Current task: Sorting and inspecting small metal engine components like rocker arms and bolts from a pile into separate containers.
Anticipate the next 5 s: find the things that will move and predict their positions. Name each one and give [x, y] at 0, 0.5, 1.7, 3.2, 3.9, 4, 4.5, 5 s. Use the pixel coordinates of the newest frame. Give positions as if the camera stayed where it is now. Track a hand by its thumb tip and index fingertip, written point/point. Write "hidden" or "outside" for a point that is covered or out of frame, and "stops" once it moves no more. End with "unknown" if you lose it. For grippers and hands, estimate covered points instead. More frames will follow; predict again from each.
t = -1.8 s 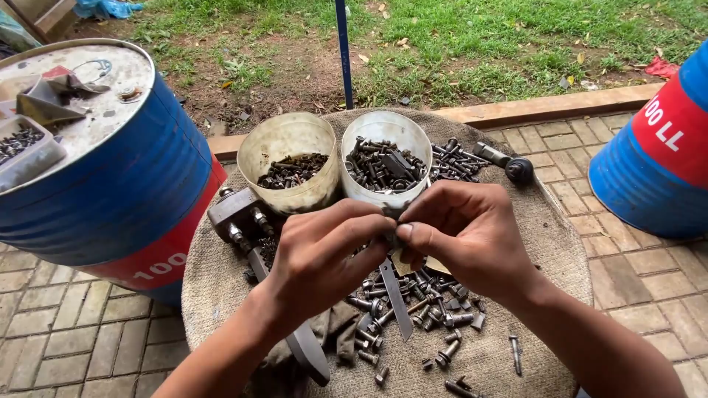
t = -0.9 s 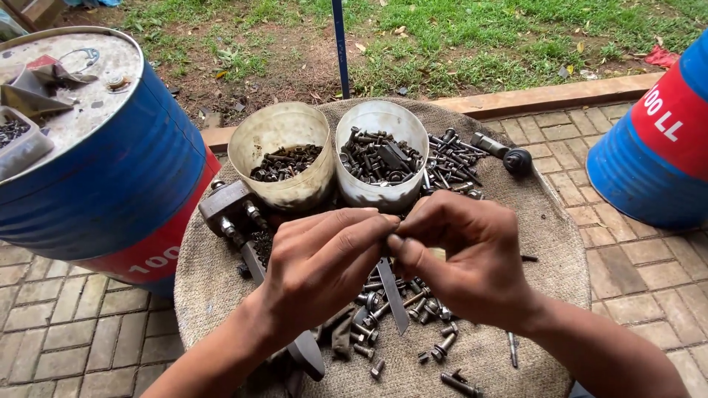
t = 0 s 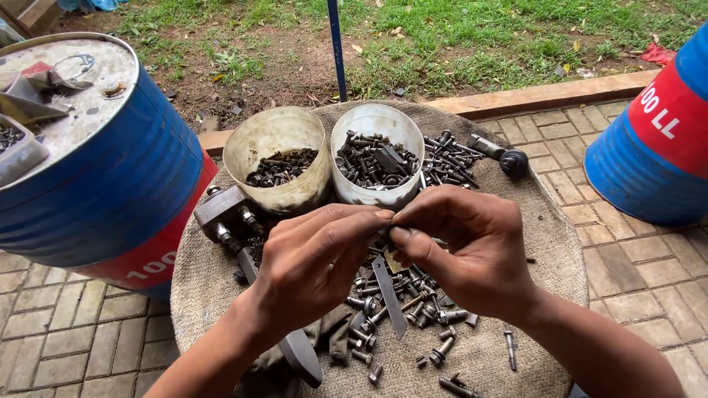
small metal bolt: [384, 232] hidden [376, 232] [392, 241] [394, 248] [394, 250] [396, 256] [388, 252]
small dark sandpaper piece: [391, 230] hidden [386, 220] [396, 223] [387, 248] [389, 242] [393, 235] [396, 248]
left hand: [375, 233]/[385, 215] [380, 246]/[397, 232] [372, 238]/[365, 210] [383, 244]/[391, 227] [377, 247]/[388, 228] [377, 245]/[385, 230] [385, 264]/[394, 247] [380, 252]/[381, 246]
right hand: [394, 236]/[396, 225] [398, 239]/[400, 228] [391, 231]/[393, 221] [400, 230]/[403, 226] [390, 250]/[389, 243] [394, 245]/[393, 237] [401, 249]/[402, 243] [394, 247]/[407, 234]

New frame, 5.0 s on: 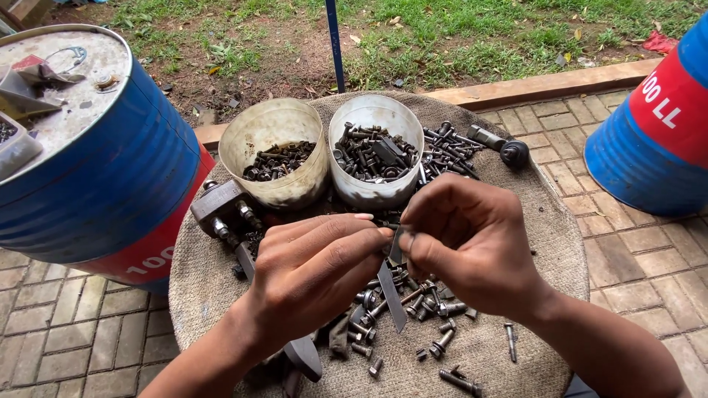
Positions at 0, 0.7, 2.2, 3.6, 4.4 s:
small dark sandpaper piece: [396, 241] [396, 258] [404, 259] [395, 245] [399, 236]
left hand: [379, 246]/[381, 240] [387, 257]/[387, 243] [363, 257]/[360, 271] [372, 254]/[375, 262] [386, 252]/[388, 253]
right hand: [393, 241]/[406, 227] [392, 258]/[406, 245] [404, 250]/[417, 236] [395, 254]/[396, 245] [400, 243]/[399, 231]

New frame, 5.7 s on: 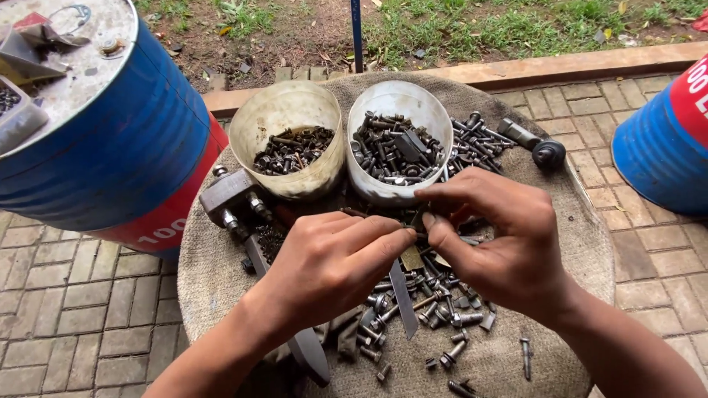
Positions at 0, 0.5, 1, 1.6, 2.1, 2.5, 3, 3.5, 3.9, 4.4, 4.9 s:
small metal bolt: [409, 230] [395, 244] [398, 247] [395, 236] [392, 225] [393, 223] hidden hidden hidden [395, 237] [398, 246]
small dark sandpaper piece: [420, 217] [406, 247] [402, 249] [399, 239] [396, 230] [399, 220] hidden hidden hidden [397, 229] [400, 243]
left hand: [398, 243]/[408, 235] [385, 243]/[392, 229] [394, 250]/[396, 236] [391, 235]/[410, 210] [389, 227]/[396, 200] [379, 212]/[409, 199] [381, 210]/[413, 199] [380, 213]/[415, 202] [379, 217]/[416, 203] [385, 222]/[416, 215] [383, 226]/[416, 220]
right hand: [427, 214]/[416, 198] [407, 251]/[407, 233] [401, 256]/[401, 250] [407, 234]/[409, 233] [398, 234]/[396, 222] [402, 224]/[395, 215] [398, 217]/[392, 211] [398, 222]/[389, 217] [399, 226]/[392, 217] [396, 231]/[388, 219] [402, 236]/[395, 228]

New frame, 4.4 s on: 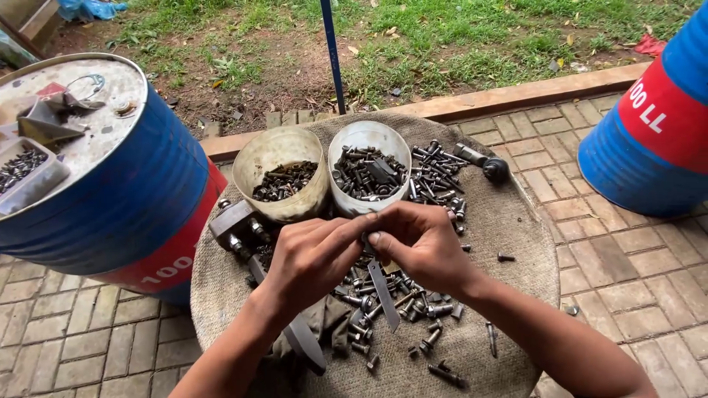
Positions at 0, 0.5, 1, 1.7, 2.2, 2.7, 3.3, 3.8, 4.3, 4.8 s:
small metal bolt: [365, 235] [369, 242] [370, 246] [374, 244] [378, 247] hidden hidden hidden hidden [377, 264]
small dark sandpaper piece: [371, 234] [373, 244] [376, 246] [378, 246] [384, 247] [382, 246] hidden hidden hidden [383, 264]
left hand: [357, 226]/[378, 218] [356, 229]/[379, 222] [362, 231]/[380, 228] [365, 234]/[385, 226] [369, 241]/[385, 231] [368, 243]/[390, 226] [368, 247]/[394, 221] [367, 250]/[399, 224] [369, 255]/[406, 223] [374, 267]/[402, 226]
right hand: [370, 236]/[363, 227] [375, 239]/[368, 233] [378, 240]/[371, 235] [381, 240]/[373, 234] [386, 238]/[384, 232] [382, 246]/[389, 243] [388, 250]/[391, 240] [394, 243]/[397, 235] [393, 244]/[391, 243] [388, 258]/[384, 254]

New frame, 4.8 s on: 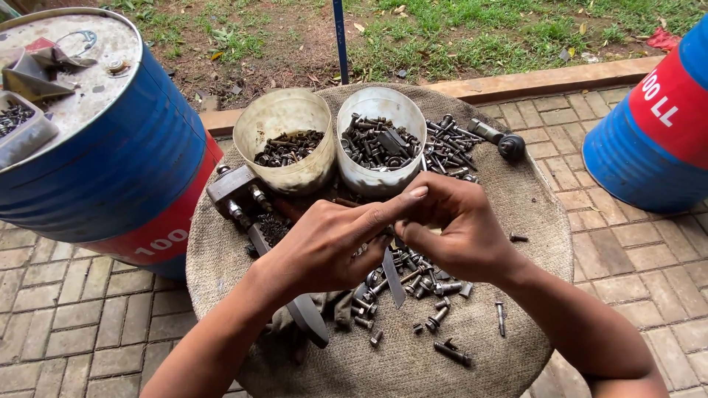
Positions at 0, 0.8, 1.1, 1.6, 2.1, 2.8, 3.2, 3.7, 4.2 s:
small metal bolt: [388, 231] [387, 229] [389, 230] [387, 223] [385, 216] [383, 216] [386, 222] [385, 218] [396, 198]
small dark sandpaper piece: [395, 232] [396, 228] [395, 229] [394, 222] [392, 215] [391, 219] [392, 224] [417, 207] [404, 192]
left hand: [385, 235]/[419, 190] [387, 240]/[420, 182] [381, 245]/[411, 185] [382, 224]/[396, 218] [377, 215]/[395, 206] [376, 212]/[392, 203] [376, 213]/[394, 211] [382, 217]/[391, 210] [397, 197]/[407, 185]
right hand: [400, 226]/[397, 222] [401, 222]/[406, 221] [392, 230]/[402, 223] [400, 207]/[390, 210] [393, 219]/[389, 215] [398, 226]/[391, 218] [396, 225]/[393, 220] [424, 206]/[425, 202] [407, 199]/[405, 195]

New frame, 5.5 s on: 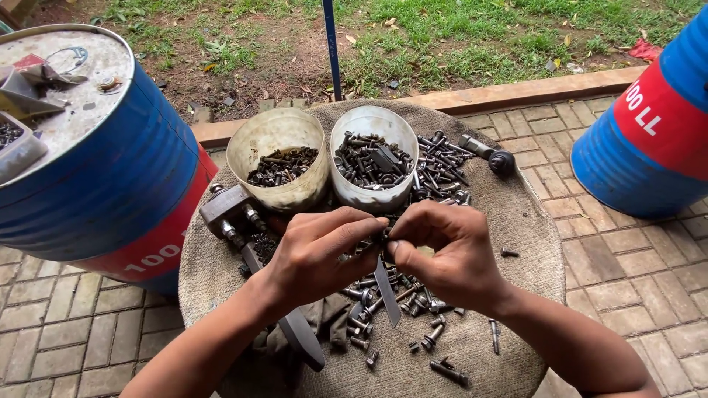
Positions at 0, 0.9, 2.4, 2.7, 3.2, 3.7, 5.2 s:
small dark sandpaper piece: [388, 248] [391, 246] [390, 237] [386, 230] [388, 223] [388, 234] [389, 242]
right hand: [392, 244]/[390, 244] [396, 242]/[394, 241] [395, 237]/[391, 235] [385, 243]/[389, 243] [387, 235]/[389, 239] [394, 239]/[388, 226] [387, 250]/[390, 247]

